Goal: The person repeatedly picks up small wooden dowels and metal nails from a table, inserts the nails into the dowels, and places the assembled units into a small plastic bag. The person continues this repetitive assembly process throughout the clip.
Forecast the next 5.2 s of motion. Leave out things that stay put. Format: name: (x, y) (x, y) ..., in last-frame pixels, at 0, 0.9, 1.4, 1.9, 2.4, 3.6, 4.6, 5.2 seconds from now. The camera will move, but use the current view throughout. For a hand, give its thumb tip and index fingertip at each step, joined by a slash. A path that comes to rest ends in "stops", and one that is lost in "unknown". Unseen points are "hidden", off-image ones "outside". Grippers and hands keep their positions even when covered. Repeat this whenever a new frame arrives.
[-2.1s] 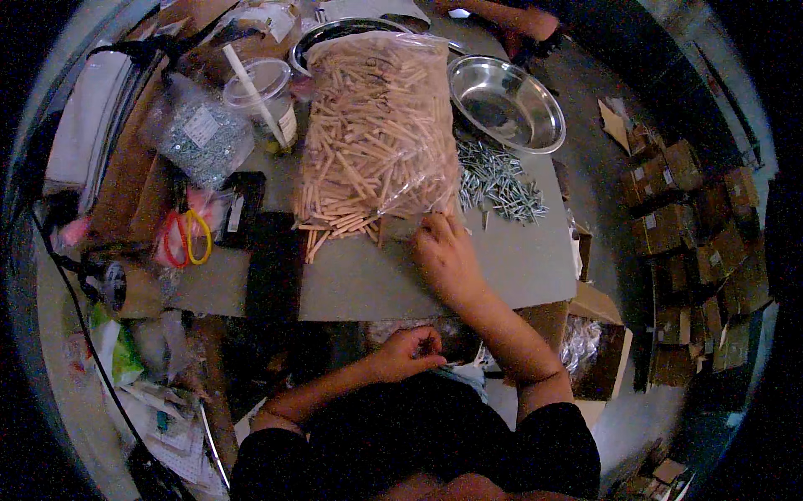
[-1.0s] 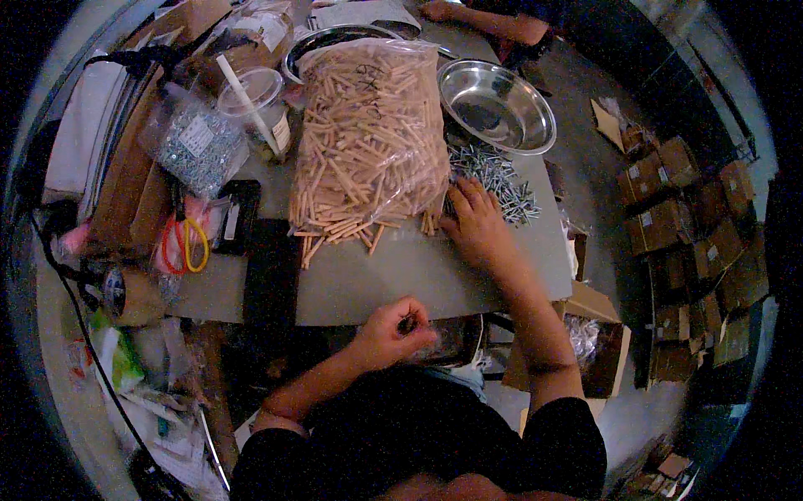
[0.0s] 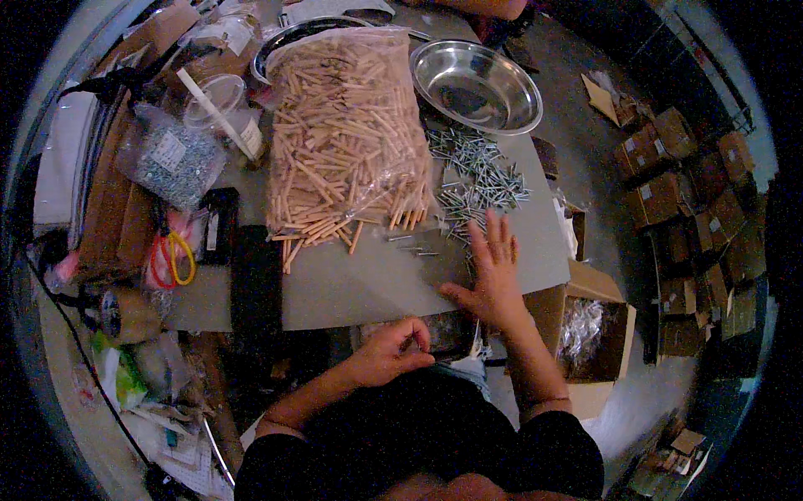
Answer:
small clear plastic bag: (413, 344) (423, 341) (431, 335) (426, 341) (437, 340) hidden hidden hidden
few metal nails: (468, 261) (464, 267) (443, 288) (426, 336) hidden hidden hidden hidden
left hand: (432, 359)/(422, 345) (440, 359)/(431, 346) (448, 350)/(442, 341) (445, 369)/(453, 347) (430, 347)/(426, 333) (437, 323)/(443, 303) (432, 326)/(437, 309) (420, 315)/(412, 299)
right hand: (445, 286)/(467, 225) (474, 278)/(474, 260) (460, 296)/(449, 280) (448, 352)/(433, 342) (447, 350)/(449, 338) (460, 289)/(460, 273) (398, 311)/(373, 294) (462, 298)/(455, 288)

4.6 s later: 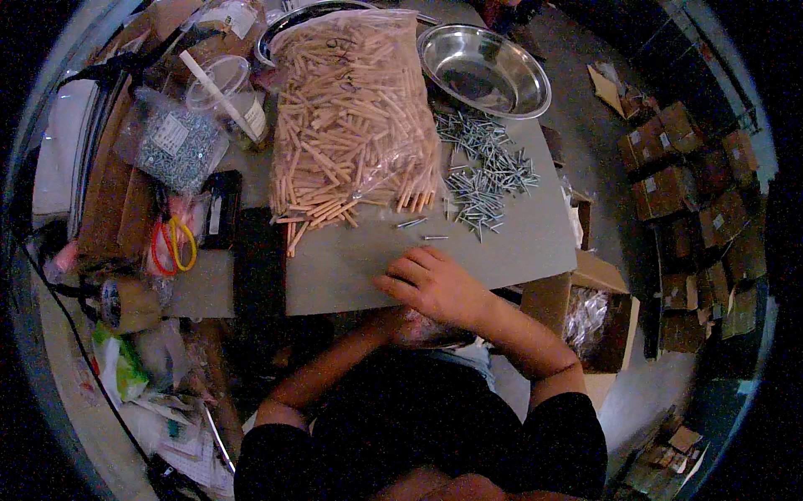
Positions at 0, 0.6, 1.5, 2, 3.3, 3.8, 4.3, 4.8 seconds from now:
small clear plastic bag: hidden hidden hidden hidden (442, 324) (421, 330) stops
left hand: (437, 312)/(443, 295) (424, 301)/(417, 285) (411, 317)/(406, 298) (399, 317)/(399, 294) (433, 346)/(427, 341) (440, 350)/(435, 334) (437, 345)/(424, 335) (439, 339)/(429, 330)
right hand: (404, 296)/(379, 278) (469, 284)/(462, 273) (467, 280)/(461, 272) (469, 278)/(465, 271) (458, 299)/(456, 289) (433, 333)/(428, 326) (489, 237)/(494, 224) (431, 238)/(425, 226)

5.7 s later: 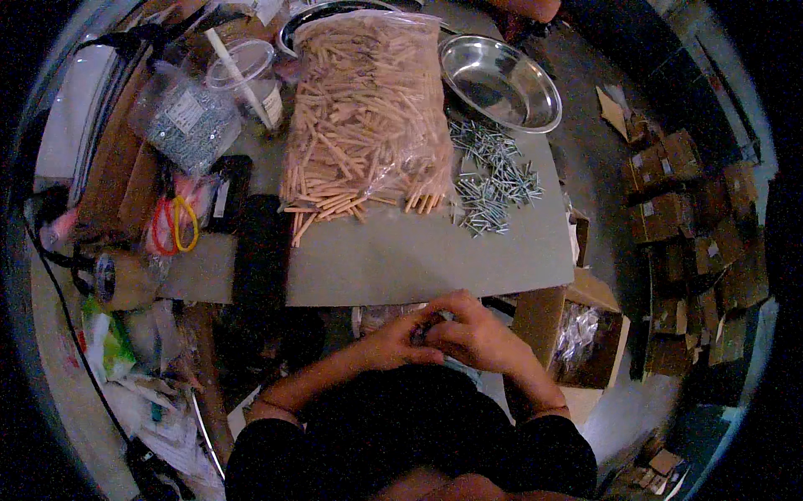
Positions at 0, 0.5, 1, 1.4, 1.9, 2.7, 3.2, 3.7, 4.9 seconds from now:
small clear plastic bag: (424, 332) (433, 325) (583, 330) hidden hidden hidden hidden hidden hidden
small clear plastic bag: hidden hidden hidden hidden (416, 324) (427, 331) (432, 330) stops
few metal nails: hidden hidden hidden hidden hidden hidden hidden (466, 250) (459, 272)
few wooden dowels: hidden hidden hidden hidden (380, 208) (443, 305) hidden hidden hidden
left hand: (439, 353)/(443, 327) (426, 331)/(424, 324) (422, 325)/(428, 308) (427, 310)/(432, 293) (426, 335)/(420, 332) (445, 349)/(439, 328) (451, 349)/(445, 331) (453, 352)/(448, 338) (452, 356)/(439, 342)
right hand: (439, 343)/(434, 334) (436, 336)/(443, 326) (582, 337)/(590, 331) (446, 268)/(447, 255) (394, 229)/(385, 212) (447, 318)/(449, 304) (457, 310)/(453, 298) (471, 258)/(473, 246) (470, 285)/(468, 271)

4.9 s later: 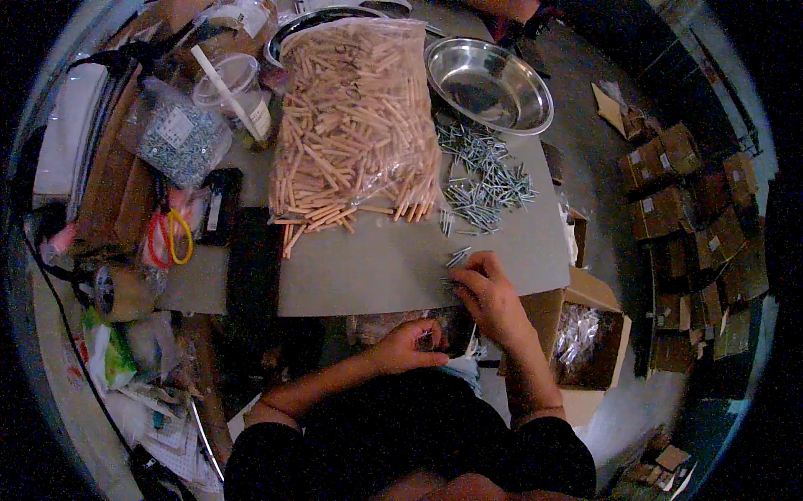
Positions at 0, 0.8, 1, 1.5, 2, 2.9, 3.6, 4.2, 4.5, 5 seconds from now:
small clear plastic bag: (428, 341) (436, 329) (433, 332) (427, 333) (447, 335) (574, 332) hidden hidden hidden hidden
few metal nails: (450, 278) (437, 322) (434, 329) hidden hidden hidden hidden hidden hidden hidden
few wooden dowels: hidden hidden hidden hidden hidden hidden hidden hidden (382, 238) (401, 287)
left hand: (445, 362)/(432, 347) (456, 351)/(455, 339) (452, 358)/(454, 336) (447, 350)/(441, 326) (436, 333)/(433, 327) (439, 318)/(441, 300) (414, 322)/(413, 312) (407, 333)/(412, 325) (410, 335)/(413, 330) (406, 355)/(403, 350)
right hand: (463, 291)/(459, 277) (456, 330)/(445, 323) (454, 346)/(445, 337) (450, 348)/(446, 335) (458, 343)/(462, 335) (575, 335)/(585, 333) (476, 316)/(478, 303) (388, 225)/(383, 213) (396, 246)/(391, 237) (408, 299)/(397, 283)

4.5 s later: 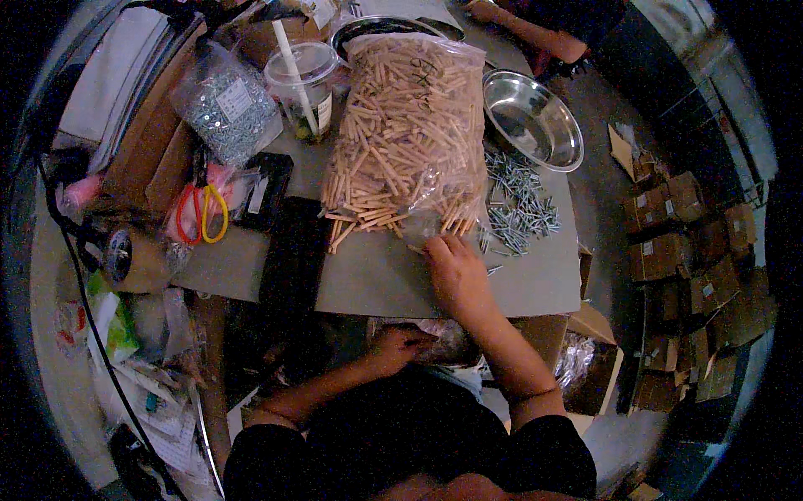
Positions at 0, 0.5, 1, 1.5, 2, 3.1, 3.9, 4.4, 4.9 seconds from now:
small clear plastic bag: (429, 337) (433, 339) (444, 344) (443, 349) (439, 348) (445, 340) (447, 349) (465, 341) (470, 343)
few metal nails: (494, 269) (494, 269) (494, 269) (494, 269) (494, 269) (468, 295) hidden hidden hidden
few wooden dowels: (423, 248) (439, 296) (457, 331) hidden hidden hidden hidden hidden hidden
left hand: (430, 345)/(432, 341) (433, 363)/(429, 358) (462, 357)/(462, 336) (460, 365)/(454, 354) (457, 362)/(451, 352) (460, 354)/(453, 346) (465, 376)/(474, 349) (460, 344)/(459, 328) (456, 339)/(453, 332)
right hand: (435, 258)/(432, 248) (443, 308)/(436, 292) (449, 353)/(448, 341) (505, 268)/(507, 260) (528, 272)/(530, 262) (476, 302)/(471, 290) (469, 364)/(459, 354) (475, 350)/(478, 339) (484, 348)/(491, 342)

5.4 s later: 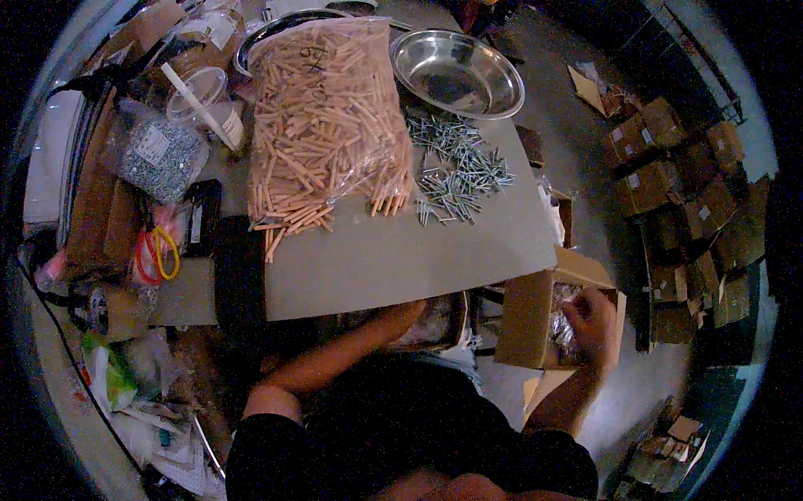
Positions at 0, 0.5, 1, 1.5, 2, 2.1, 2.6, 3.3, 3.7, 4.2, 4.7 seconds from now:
small clear plastic bag: hidden hidden (403, 326) (397, 332) (401, 323) (402, 323) (408, 325) (403, 328) (400, 327) (394, 329) (326, 264)
few wooden dowels: hidden (385, 207) (391, 261) (396, 268) (397, 311) (400, 313) (405, 312) (401, 322) (398, 323) (392, 324) (390, 242)
left hand: (426, 309)/(425, 301) (411, 322)/(412, 316) (405, 345)/(401, 344) (413, 350)/(409, 339) (425, 333)/(429, 318) (425, 336)/(428, 323) (420, 337)/(429, 317) (424, 352)/(420, 309) (420, 347)/(418, 311) (420, 351)/(416, 302) (346, 278)/(348, 257)
right hand: (565, 309)/(576, 306) (410, 230)/(393, 209) (405, 280)/(393, 256) (415, 276)/(394, 249) (417, 319)/(395, 310) (423, 313)/(405, 303) (417, 328)/(404, 314) (412, 347)/(404, 337) (416, 338)/(405, 331) (414, 343)/(399, 334) (420, 242)/(424, 229)

